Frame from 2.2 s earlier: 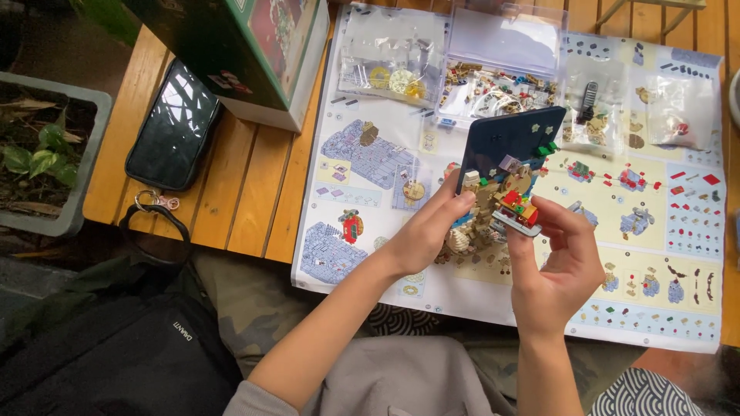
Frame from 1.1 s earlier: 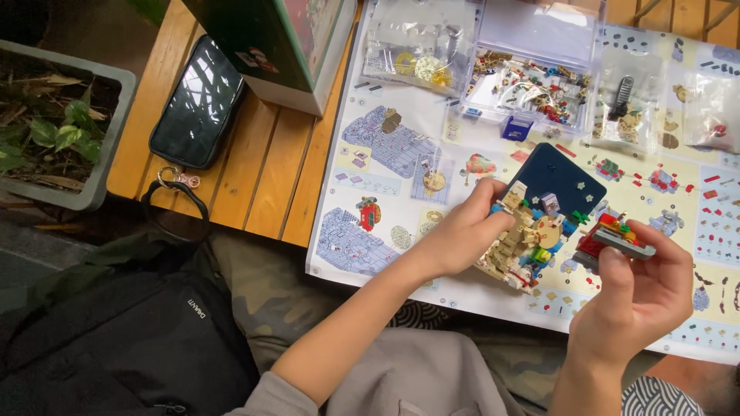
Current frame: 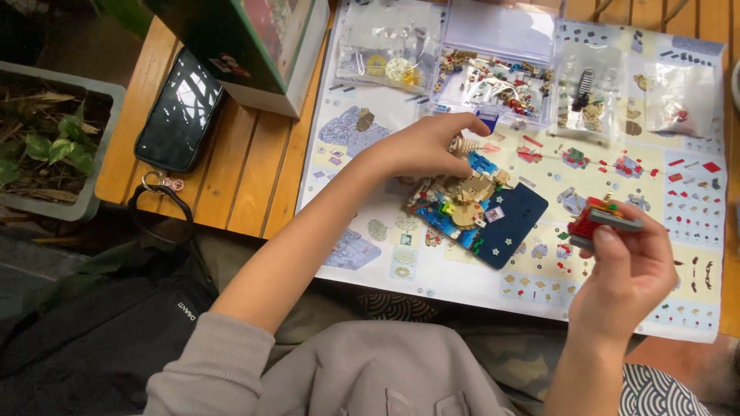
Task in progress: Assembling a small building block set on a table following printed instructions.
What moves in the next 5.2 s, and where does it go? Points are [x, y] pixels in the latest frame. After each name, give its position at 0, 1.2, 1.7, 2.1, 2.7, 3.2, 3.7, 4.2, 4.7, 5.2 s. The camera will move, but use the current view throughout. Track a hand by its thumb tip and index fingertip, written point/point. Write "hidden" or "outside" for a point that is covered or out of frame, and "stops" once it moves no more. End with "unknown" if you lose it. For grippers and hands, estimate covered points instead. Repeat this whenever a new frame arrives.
block model with dark blue baseplate: [474, 206] [459, 204] [463, 208] [462, 207] [458, 204] [458, 204] [458, 204] [458, 204] [458, 204] [469, 207]
small red block sleigh: [601, 223] [498, 200] [488, 191] [478, 187] [484, 188] [483, 187] [485, 190] [491, 189] [480, 181] [499, 188]
round tan block piece: [466, 213] [454, 202] stops
small lilac printed square tile: [494, 214] hidden hidden [470, 200] stops
left hand: [469, 171]/[490, 134] [393, 147]/[413, 131] [428, 165]/[445, 155] [428, 172]/[441, 157] [409, 137]/[432, 110] [361, 105]/[399, 91] [363, 107]/[400, 93] [365, 109]/[401, 98] [374, 114]/[405, 102] [446, 171]/[438, 148]
right hand: [604, 233]/[619, 209] [500, 202]/[512, 182] [490, 184]/[506, 181] [474, 174]/[496, 179] [473, 209]/[496, 164] [476, 209]/[483, 171] [471, 201]/[496, 181] [463, 181]/[510, 196] [476, 174]/[485, 171] [512, 171]/[514, 168]

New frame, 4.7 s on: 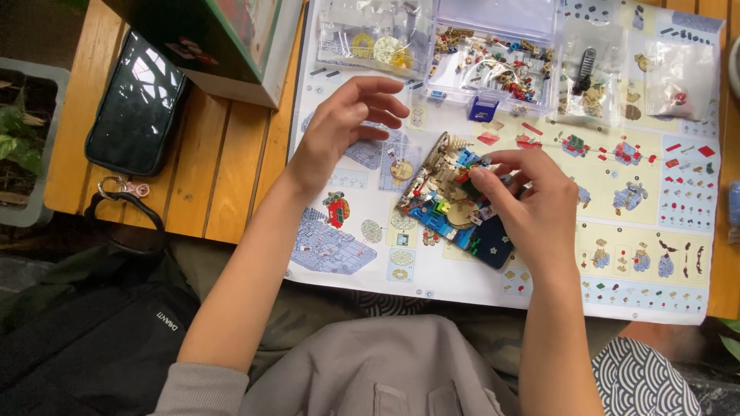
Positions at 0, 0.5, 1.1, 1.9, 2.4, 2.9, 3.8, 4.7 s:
block model with dark blue baseplate: [456, 201] [468, 203] [448, 199] [432, 202] stops
small red block sleigh: [480, 177] [501, 184] [564, 192] [542, 176] [536, 178] [529, 177] [528, 178] [568, 155]
green Christmas block set box: [215, 46] [215, 46] [215, 46] [215, 46] outside [238, 20] [231, 23] [240, 32]
left hand: [366, 109]/[399, 92] [443, 166]/[433, 140] [423, 167]/[414, 134] [406, 146]/[398, 103] [194, 22]/outside [196, 88]/[147, 15] [186, 91]/[149, 24] [199, 100]/[155, 27]
right hand: [476, 170]/[486, 166] [514, 165]/[514, 161] [590, 185]/[569, 172] [564, 178]/[546, 164] [557, 180]/[542, 169] [553, 178]/[538, 169] [552, 180]/[536, 171] [575, 171]/[575, 152]

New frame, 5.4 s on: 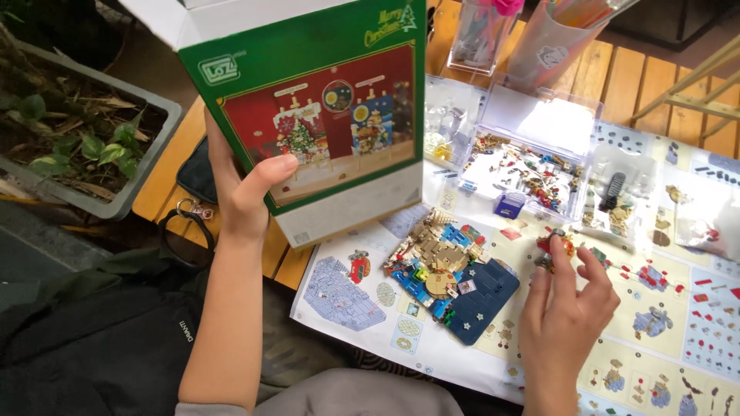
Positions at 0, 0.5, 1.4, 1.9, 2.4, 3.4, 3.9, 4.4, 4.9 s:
green Christmas block set box: [318, 119] [297, 113] [296, 117] [293, 109] stops
round tan block piece: [439, 283] [439, 283] [453, 285] [457, 287] stops
small lilac printed square tile: [466, 287] [466, 287] [479, 285] [482, 282] [483, 279] hidden hidden [528, 284] [563, 302]
left hand: [288, 155]/[239, 81] [298, 168]/[222, 108] [313, 172]/[198, 156] [296, 152]/[190, 118] [315, 243]/[232, 198] [438, 315]/[437, 225] stops
right hand: [543, 270]/[556, 242] [458, 338]/[514, 275] [467, 331]/[505, 266] [480, 331]/[495, 263] [480, 330]/[484, 270] [501, 287]/[482, 274] [489, 284]/[479, 277] [528, 299]/[529, 283] [532, 323]/[533, 302]

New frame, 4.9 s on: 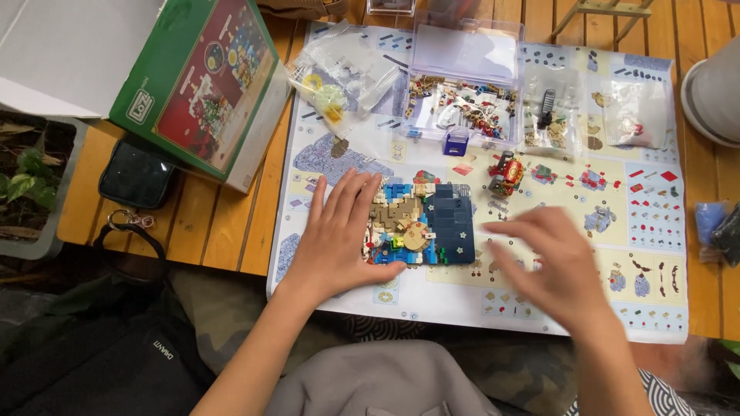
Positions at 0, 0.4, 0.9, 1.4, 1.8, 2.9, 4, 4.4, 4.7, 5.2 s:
round tan block piece: [415, 236] [414, 236] [415, 235] [417, 235] [417, 235] [455, 225] [448, 214] [432, 219] stops
small lilac printed square tile: [515, 221] [543, 228] stops
left hand: [404, 264]/[379, 178] [403, 267]/[378, 179] [403, 266]/[378, 179] [403, 268]/[378, 180] [404, 266]/[379, 179] [401, 290]/[371, 190] [420, 291]/[377, 212] [417, 298]/[380, 210] [419, 294]/[403, 219] [434, 297]/[416, 218]
right hand: [489, 247]/[486, 228] [420, 254]/[404, 223] [418, 255]/[407, 220] [421, 254]/[406, 215] [416, 252]/[402, 209] [445, 235]/[464, 203] [438, 224]/[454, 206] [423, 228]/[439, 218] [444, 231]/[436, 221] [440, 222]/[441, 199]

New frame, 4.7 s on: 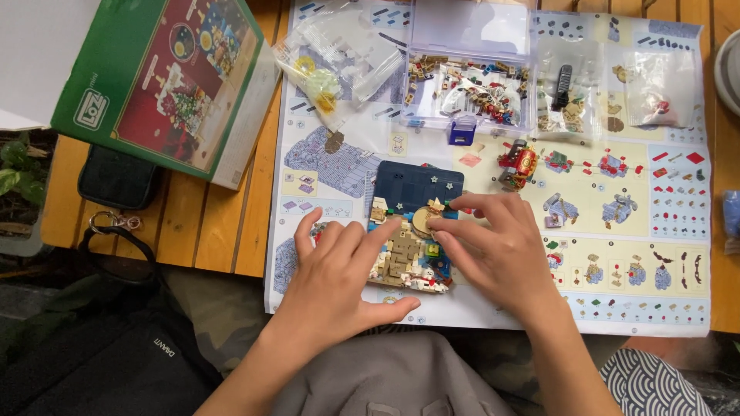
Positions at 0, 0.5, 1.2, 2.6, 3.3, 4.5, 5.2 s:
green Christmas block set box: [164, 83] [164, 83] [164, 83] [164, 83] [155, 74] [229, 115] [244, 63]
left hand: [415, 301]/[396, 221] [432, 303]/[410, 219] [429, 298]/[418, 231] [426, 294]/[413, 235] [157, 132]/outside [153, 171]/[60, 91] [163, 95]/[86, 7]
right hand: [441, 233]/[433, 222] [437, 221]/[438, 197] [439, 212]/[443, 201] [441, 243]/[444, 217] [437, 244]/[442, 220] stops

